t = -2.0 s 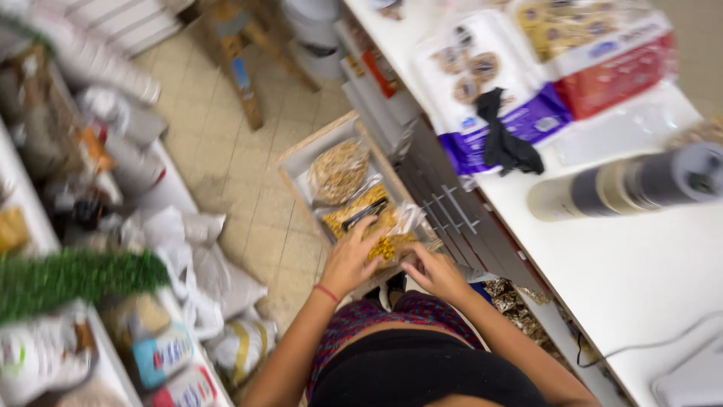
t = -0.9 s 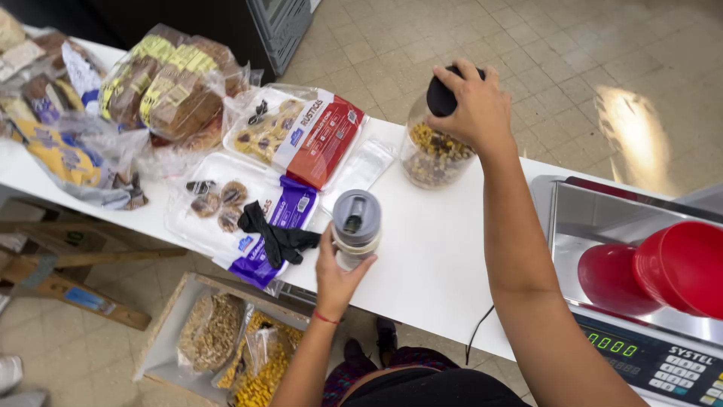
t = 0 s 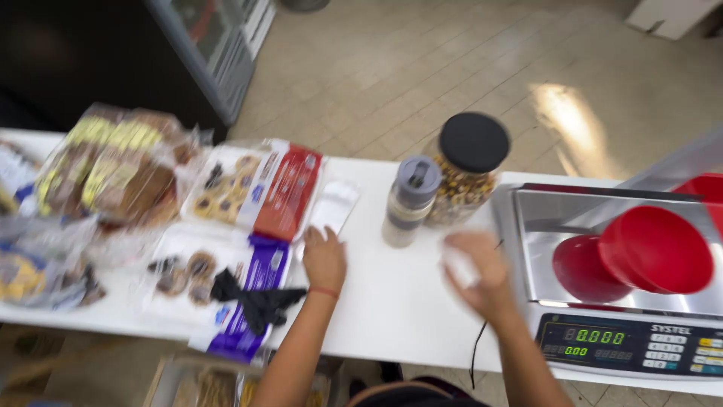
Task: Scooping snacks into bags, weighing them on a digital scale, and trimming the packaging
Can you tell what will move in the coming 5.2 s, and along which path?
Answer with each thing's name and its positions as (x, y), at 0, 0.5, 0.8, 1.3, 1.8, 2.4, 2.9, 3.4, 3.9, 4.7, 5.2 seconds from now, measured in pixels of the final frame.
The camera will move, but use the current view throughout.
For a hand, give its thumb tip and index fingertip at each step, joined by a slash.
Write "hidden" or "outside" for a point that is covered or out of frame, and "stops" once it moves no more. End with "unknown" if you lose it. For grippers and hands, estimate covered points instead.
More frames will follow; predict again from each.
flat stack of clear plastic bags: (330, 213) (345, 218) (380, 277) (403, 304) (407, 302) (406, 299) (400, 298) (395, 297) (412, 295) stops
single small clear plastic bag: hidden hidden hidden hidden hidden (372, 300) (372, 298) (331, 313) outside outside outside
left hand: (342, 244)/(327, 227) (338, 258)/(342, 245) (411, 311)/(408, 292) (363, 293)/(359, 271) (360, 301)/(362, 290) (365, 310)/(354, 293) (350, 299)/(340, 270) (303, 316)/(279, 299) outside outside outside
right hand: (445, 259)/(448, 242) (404, 339)/(397, 319) (407, 330)/(407, 296) (448, 334)/(441, 303) (423, 327)/(434, 297) (422, 322)/(429, 291) (407, 324)/(413, 285) (407, 325)/(410, 285) outside outside (359, 373)/(358, 366)

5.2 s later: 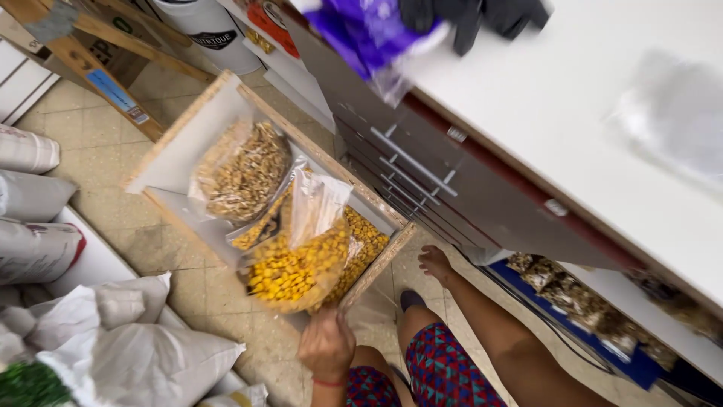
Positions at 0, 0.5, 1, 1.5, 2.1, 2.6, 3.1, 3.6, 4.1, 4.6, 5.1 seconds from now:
single small clear plastic bag: (361, 311) (316, 321) (280, 330) (279, 333) (273, 335) (273, 334) (281, 336) (263, 339) (286, 339) (351, 315) (313, 336)
open bag of toasted yellow corn: (296, 251) (296, 251) (296, 251) (296, 251) (296, 251) (296, 251) (296, 251) (296, 251) (296, 251) (340, 258) (331, 257)
gray drawer with metal handle: (400, 207) (392, 211) (390, 220) (393, 220) (392, 235) (403, 218) (391, 213) (391, 213) (391, 213) hidden hidden
small red plastic scoop: hidden hidden (395, 209) (392, 219) (364, 261) (392, 240) (386, 250) (368, 281) (381, 252) (412, 267) (455, 325)
right hand: (418, 255)/(420, 248) (403, 223)/(401, 210) (372, 250)/(370, 239) (387, 209)/(387, 200) (356, 246)/(358, 248) (377, 229)/(378, 219) (380, 238)/(373, 236) (316, 313)/(322, 310) (357, 296)/(355, 299) (393, 294)/(388, 270) (382, 283)/(392, 253)

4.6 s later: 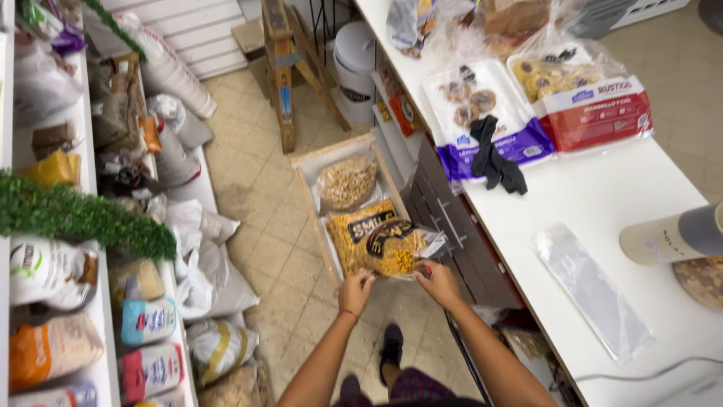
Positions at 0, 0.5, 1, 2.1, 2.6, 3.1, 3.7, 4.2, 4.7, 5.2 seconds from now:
single small clear plastic bag: (386, 280) (368, 277) (349, 274) (344, 275) (357, 266) (361, 253) (364, 271) (360, 287) (352, 294) (332, 304)
open bag of toasted yellow corn: (398, 249) (396, 244) (377, 249) (380, 248) (387, 248) stops
small red plastic scoop: (427, 272) (434, 313) (399, 302) (422, 287) (396, 294) (407, 306) (403, 303) (403, 286) (375, 318) (368, 321)
left hand: (373, 279)/(373, 280) (400, 281)/(395, 283) (354, 257)/(347, 261) (351, 263)/(347, 264) (358, 262)/(355, 262) (331, 221)/(333, 216) (366, 260)/(367, 256) (364, 282)/(381, 255) (354, 267)/(349, 283) (367, 277)/(364, 286)
right hand: (414, 278)/(415, 267) (409, 272)/(420, 262) (390, 267)/(395, 260) (407, 241)/(411, 243) (361, 276)/(367, 257) (396, 264)/(393, 274) (410, 262)/(407, 261) (372, 269)/(372, 269) (382, 288)/(377, 286) (337, 332)/(311, 294)

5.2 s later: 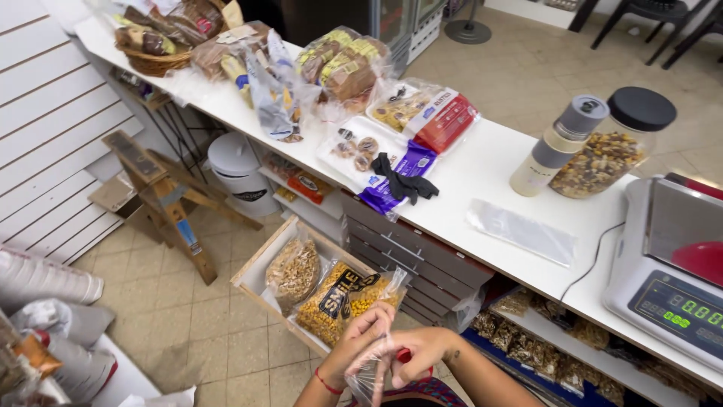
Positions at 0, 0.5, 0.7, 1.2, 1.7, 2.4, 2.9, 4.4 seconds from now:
single small clear plastic bag: (373, 367) (380, 327) (382, 328) (373, 337) (369, 344) (379, 307) hidden hidden
open bag of toasted yellow corn: (374, 297) (374, 297) (374, 297) (374, 297) (370, 301) (399, 307) (466, 196) (479, 129)
small red plastic scoop: (409, 361) (408, 318) (424, 308) (434, 312) (442, 315) (486, 277) (583, 164) (480, 134)
left hand: (386, 323)/(387, 333) (375, 331)/(376, 334) (372, 336)/(368, 335) (367, 335)/(367, 332) (356, 337)/(364, 332) (393, 286)/(394, 288) (467, 160)/(474, 157) (475, 168)/(475, 169)
right hand: (394, 388)/(349, 374) (381, 327)/(379, 331) (398, 316)/(393, 317) (400, 324)/(397, 316) (394, 320)/(383, 314) (425, 274)/(419, 270) (512, 160)/(504, 156) (481, 142)/(480, 136)

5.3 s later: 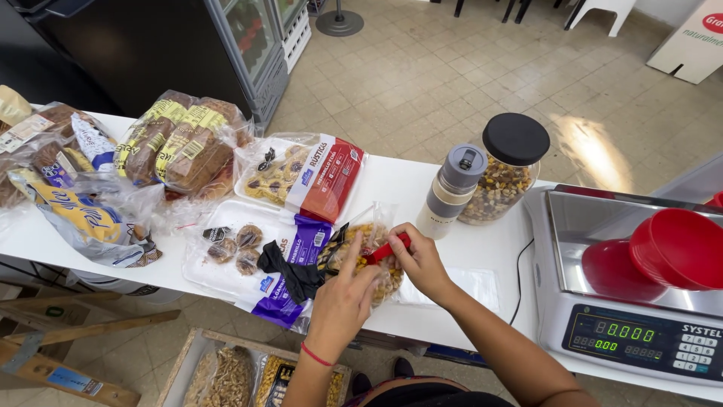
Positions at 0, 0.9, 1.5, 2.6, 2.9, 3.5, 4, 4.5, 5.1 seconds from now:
single small clear plastic bag: hidden hidden (341, 334) (400, 329) (405, 362) (407, 365) (402, 302) (392, 301) (409, 298)
open bag of toasted yellow corn: (364, 258) (369, 241) (377, 247) stops
small red plastic scoop: (386, 250) (389, 254) (398, 243) (408, 243) (408, 243) (408, 243) (403, 243) (410, 245) (421, 242)
left hand: (372, 283)/(375, 267) (374, 288)/(329, 244) (343, 303)/(352, 305) (409, 309)/(398, 311) (415, 330)/(407, 334) (417, 322)/(416, 327) (401, 307)/(403, 306) (386, 304)/(390, 301) (411, 306)/(404, 308)
right hand: (390, 237)/(388, 242) (396, 253)/(393, 250) (407, 239)/(404, 234) (414, 312)/(411, 288) (411, 339)/(414, 338) (429, 353)/(416, 348) (417, 237)/(410, 231) (429, 240)/(422, 235) (442, 234)/(434, 230)

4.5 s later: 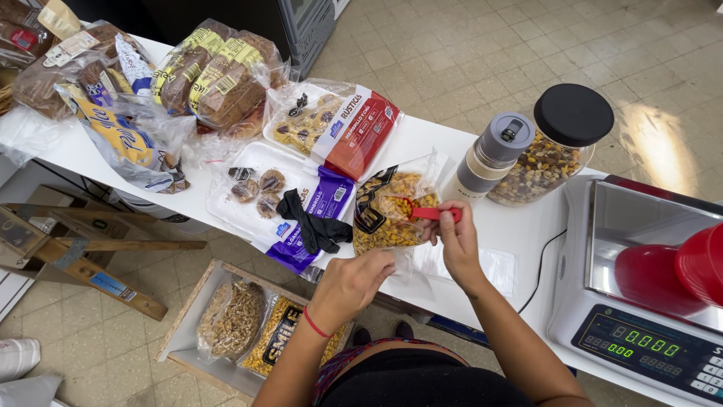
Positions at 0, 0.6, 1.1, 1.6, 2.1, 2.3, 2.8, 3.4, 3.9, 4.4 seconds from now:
single small clear plastic bag: (398, 266) (416, 266) (399, 253) (386, 261) (387, 267) (387, 270) (388, 277) (401, 286) (447, 264) (451, 270)
open bag of toasted yellow corn: (393, 210) (393, 210) (378, 204) (383, 204) (386, 210) (392, 207) (395, 213) stops
small red plastic scoop: (427, 213) (440, 211) (397, 198) (402, 199) (398, 210) (411, 214) (419, 218) (416, 217) (426, 210) (479, 217)
left hand: (391, 267)/(396, 265) (416, 274)/(409, 275) (404, 256)/(394, 260) (388, 264)/(379, 265) (365, 245)/(358, 240) (377, 248)/(369, 245) (393, 269)/(385, 268) (410, 298)/(416, 278) (452, 268)/(462, 255) (461, 256)/(465, 256)
right hand: (449, 211)/(442, 205) (463, 207)/(456, 202) (406, 193)/(404, 188) (408, 196)/(408, 189) (419, 211)/(421, 202) (434, 219)/(437, 210) (428, 221)/(431, 211) (428, 219)/(429, 212) (441, 210)/(440, 202) (519, 214)/(513, 211)

